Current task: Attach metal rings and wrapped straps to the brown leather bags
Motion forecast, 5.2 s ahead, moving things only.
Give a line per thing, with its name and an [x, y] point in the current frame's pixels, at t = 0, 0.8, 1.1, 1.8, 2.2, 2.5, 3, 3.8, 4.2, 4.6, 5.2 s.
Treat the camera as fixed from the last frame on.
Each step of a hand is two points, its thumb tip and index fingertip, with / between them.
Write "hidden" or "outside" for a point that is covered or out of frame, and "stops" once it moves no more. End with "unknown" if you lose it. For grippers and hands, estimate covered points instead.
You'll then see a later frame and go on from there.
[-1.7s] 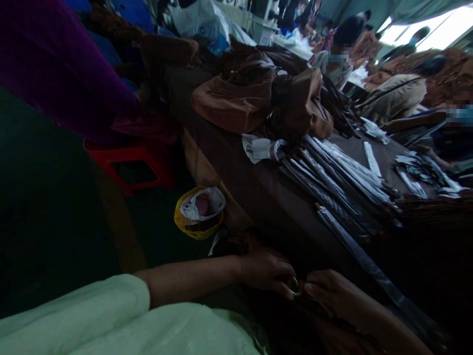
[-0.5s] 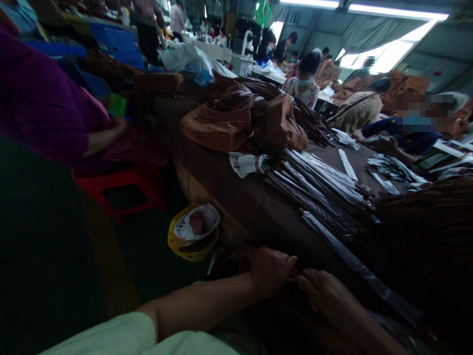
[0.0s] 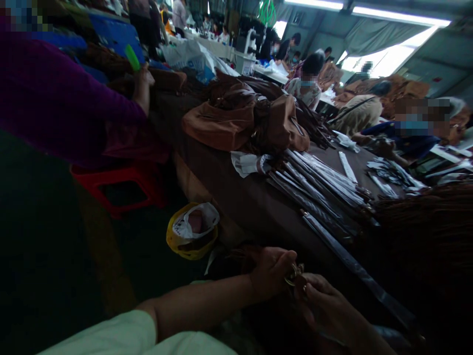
brown leather bag with metal rings: [277, 318] [291, 317] [285, 315] [298, 328] [292, 320] [284, 319] [294, 322] [295, 320] [303, 335] outside outside
plastic-wrapped strap: [392, 337] [397, 338] [399, 338] [400, 334] [400, 332] [401, 330] [410, 337] [428, 353] [421, 347] [358, 320] [392, 328]
left hand: [292, 250]/[292, 274] [305, 268]/[302, 276] [304, 260]/[294, 267] [308, 291]/[298, 292] [305, 277]/[303, 285] [306, 280]/[304, 283] [314, 281]/[310, 285] [314, 273]/[310, 276] [317, 292]/[305, 291] [318, 291]/[305, 291] [343, 289]/[328, 283]
right hand: [304, 282]/[303, 301] [312, 281]/[320, 302] [311, 277]/[310, 293] [308, 288]/[321, 313] [310, 277]/[317, 298] [319, 291]/[313, 297] [310, 289]/[319, 307] [309, 279]/[314, 293] [306, 262]/[314, 251] outside/[438, 350] outside

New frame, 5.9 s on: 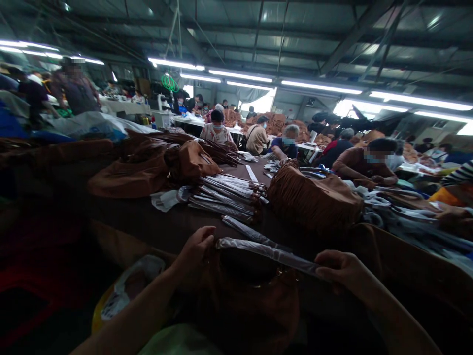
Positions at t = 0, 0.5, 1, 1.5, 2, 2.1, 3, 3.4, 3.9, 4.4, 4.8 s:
brown leather bag with metal rings: [248, 306] [254, 281] [248, 276] [261, 275] [261, 271] [263, 272] [245, 287] [245, 289] [249, 291] stops
plastic-wrapped strap: [268, 252] [280, 247] [270, 249] [269, 250] [256, 240] [257, 241] hidden hidden [246, 252] [242, 252] [215, 230]
left hand: [220, 236]/[220, 230] [257, 241]/[252, 243] [247, 243]/[239, 245] unknown
right hand: [312, 268]/[313, 266] [324, 252]/[318, 247] [315, 255]/[316, 250] [312, 255]/[312, 250] [305, 246]/[302, 242] [302, 246]/[299, 243] [294, 265]/[292, 256] [282, 262]/[279, 255] [278, 263]/[279, 258] [278, 269]/[278, 257] [276, 267]/[280, 257]

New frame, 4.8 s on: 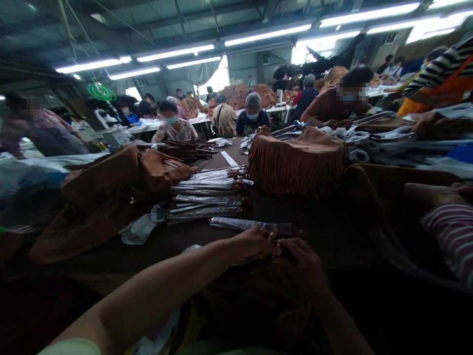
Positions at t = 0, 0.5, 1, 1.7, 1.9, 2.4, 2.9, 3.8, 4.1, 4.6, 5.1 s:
plastic-wrapped strap: [194, 249] [193, 250] [193, 251] [192, 252] [193, 253] [193, 253] [233, 250] [230, 255] [224, 251] [215, 246] [206, 241]
left hand: [284, 254]/[274, 250] [280, 245]/[272, 246] [276, 244]/[272, 248] [276, 252]/[275, 252] [277, 252]/[273, 252] [278, 250]/[272, 250] [278, 241]/[268, 249] [269, 246]/[265, 251] [269, 254]/[262, 255] [266, 261]/[259, 262] [266, 257]/[262, 258]
right hand: [277, 256]/[277, 243] [276, 254]/[279, 237] [274, 253]/[275, 242] [275, 255]/[275, 244] [276, 254]/[274, 246] [276, 258]/[272, 242] [278, 256]/[275, 245] [275, 258]/[272, 246] [273, 262]/[270, 251] [272, 268]/[265, 257] [275, 264]/[271, 253]

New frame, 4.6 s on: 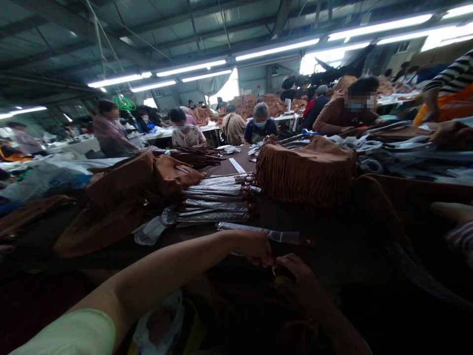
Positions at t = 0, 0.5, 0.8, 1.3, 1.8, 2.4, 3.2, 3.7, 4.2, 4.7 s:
brown leather bag with metal rings: [259, 314] [264, 320] [260, 321] [259, 318] [257, 313] [258, 319] [264, 319] [263, 321] [266, 309] [273, 318]
plastic-wrapped strap: [222, 251] [214, 245] [208, 245] hidden hidden [199, 240] [201, 250] [197, 254] [199, 249] [212, 257]
left hand: [273, 269]/[266, 269] [273, 265]/[269, 266] [271, 271]/[264, 273] [275, 272]/[269, 273] [267, 264]/[263, 265] [262, 284]/[261, 286] [269, 286]/[268, 283] [272, 285]/[271, 287] [270, 272]/[257, 276] [266, 278]/[261, 278]
right hand: [279, 277]/[272, 265] [282, 274]/[278, 262] [279, 275]/[274, 264] [273, 274]/[271, 260] [268, 270]/[274, 278] [268, 289]/[274, 290] [274, 287]/[282, 290] [277, 289]/[287, 290] [273, 270]/[279, 282] [271, 262]/[276, 280]

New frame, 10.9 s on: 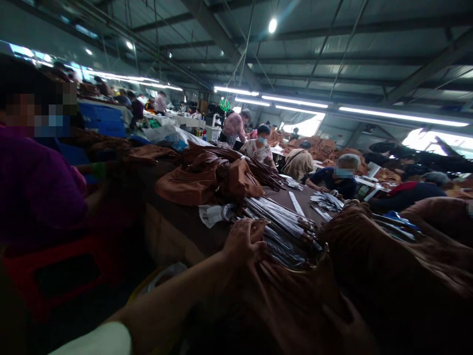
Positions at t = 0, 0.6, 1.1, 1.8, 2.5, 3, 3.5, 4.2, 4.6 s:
brown leather bag with metal rings: [285, 301] outside outside outside outside outside outside stops
left hand: [267, 248]/[260, 225] [247, 351]/[250, 299] [275, 316]/[268, 287] [274, 343]/[270, 304] outside/[261, 346] outside outside outside outside/[271, 343]

